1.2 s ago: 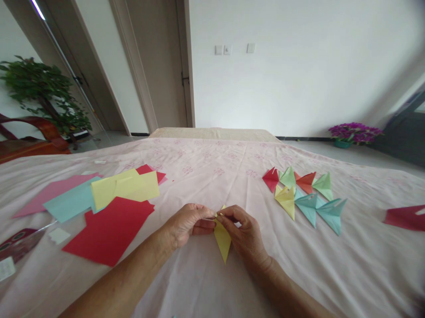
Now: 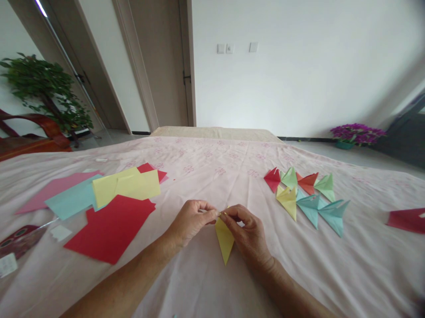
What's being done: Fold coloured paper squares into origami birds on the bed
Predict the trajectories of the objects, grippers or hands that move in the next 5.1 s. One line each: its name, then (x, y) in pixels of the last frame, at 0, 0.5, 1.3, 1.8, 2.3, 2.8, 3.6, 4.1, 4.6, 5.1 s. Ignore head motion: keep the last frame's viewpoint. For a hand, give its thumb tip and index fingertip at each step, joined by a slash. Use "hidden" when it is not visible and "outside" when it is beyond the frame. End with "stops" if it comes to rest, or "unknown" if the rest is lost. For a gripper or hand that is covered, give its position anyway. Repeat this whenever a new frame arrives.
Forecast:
left hand: (222, 212)/(220, 216) (220, 214)/(222, 216) (220, 215)/(221, 219) (224, 225)/(223, 218) (218, 215)/(219, 211) (217, 216)/(221, 215) (219, 214)/(219, 215) (215, 213)/(218, 214) (216, 217)/(219, 217) (215, 217)/(219, 217)
right hand: (223, 215)/(223, 221) (225, 213)/(225, 219) (228, 213)/(228, 219) (234, 227)/(228, 213) (229, 219)/(229, 215) (225, 218)/(227, 216) (224, 218)/(224, 219) stops

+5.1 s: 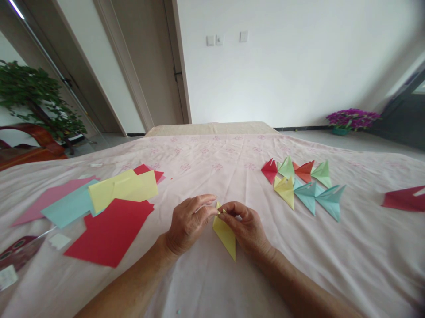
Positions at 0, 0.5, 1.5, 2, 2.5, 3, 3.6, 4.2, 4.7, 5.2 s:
right hand: (221, 213)/(221, 215) (221, 213)/(221, 215) (220, 213)/(221, 215) (219, 213)/(221, 217) (222, 213)/(222, 217) (222, 213)/(222, 217) (223, 212)/(221, 215) (224, 220)/(219, 210) stops

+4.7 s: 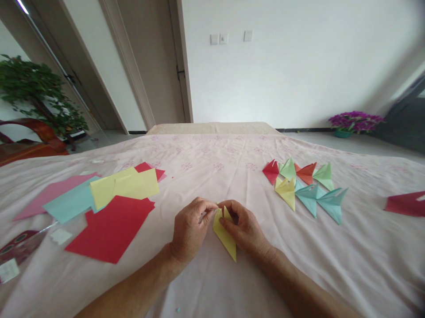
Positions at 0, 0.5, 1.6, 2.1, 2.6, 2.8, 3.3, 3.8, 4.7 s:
left hand: (213, 210)/(217, 210) (216, 210)/(218, 211) (213, 210)/(216, 211) (214, 208)/(215, 210) (213, 208)/(217, 207) (207, 209)/(215, 205) (213, 227)/(216, 216) (227, 243)/(220, 205) (204, 205)/(204, 188)
right hand: (225, 220)/(218, 210) (226, 223)/(218, 212) (225, 222)/(216, 212) (225, 222)/(216, 211) (225, 223)/(217, 212) (226, 223)/(217, 210) (238, 228)/(222, 206) (230, 234)/(220, 213) (229, 218)/(226, 209)

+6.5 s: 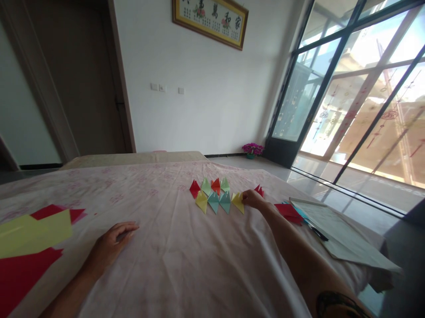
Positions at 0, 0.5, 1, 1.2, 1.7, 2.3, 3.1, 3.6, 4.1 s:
light green origami bird: (206, 186) (206, 186) (206, 186) (206, 186) (206, 186) (206, 186) (206, 186) (205, 187) (217, 159)
left hand: (133, 232)/(137, 229) (133, 232)/(137, 229) (138, 235)/(145, 226) (139, 235)/(146, 224) (138, 234)/(139, 220) (141, 229)/(140, 216) (143, 214)/(141, 204) stops

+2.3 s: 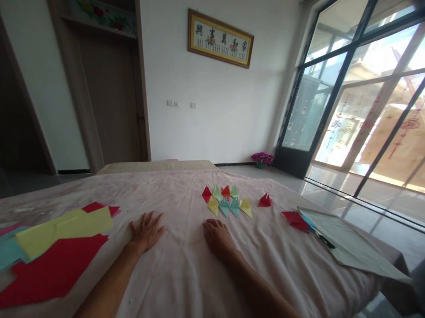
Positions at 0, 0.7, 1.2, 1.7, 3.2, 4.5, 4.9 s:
yellow origami bird: (246, 207) (246, 207) (246, 207) (246, 207) (246, 207) (250, 202) (227, 180)
light green origami bird: (216, 193) (216, 193) (216, 193) (227, 169) (255, 194) stops
left hand: (164, 226)/(162, 215) (164, 214)/(162, 206) (165, 214)/(162, 206) (164, 214)/(162, 206) (161, 216)/(160, 207) (163, 213)/(161, 207) (164, 213)/(162, 206)
right hand: (207, 232)/(203, 225) (217, 197)/(214, 194) (219, 183)/(220, 180) (231, 164)/(232, 162) (255, 188)/(256, 186) (249, 196)/(248, 194) (229, 177)/(229, 175)

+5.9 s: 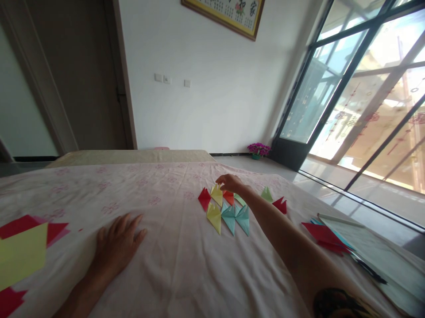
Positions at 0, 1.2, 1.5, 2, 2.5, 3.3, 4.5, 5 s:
yellow paper square: (25, 248) (25, 248) (25, 248) (25, 248) (25, 248) (25, 248) (25, 248) (37, 245)
left hand: (141, 231)/(140, 218) (140, 229)/(140, 218) (140, 229)/(139, 218) (140, 229)/(139, 218) (135, 242)/(134, 224) (106, 265)/(112, 247) outside outside
right hand: (219, 185)/(218, 182) (246, 214)/(246, 209) (246, 211)/(247, 207) (249, 221)/(251, 215) (196, 277)/(183, 267) (193, 266)/(185, 257) (193, 262)/(188, 253) (193, 262)/(188, 254)

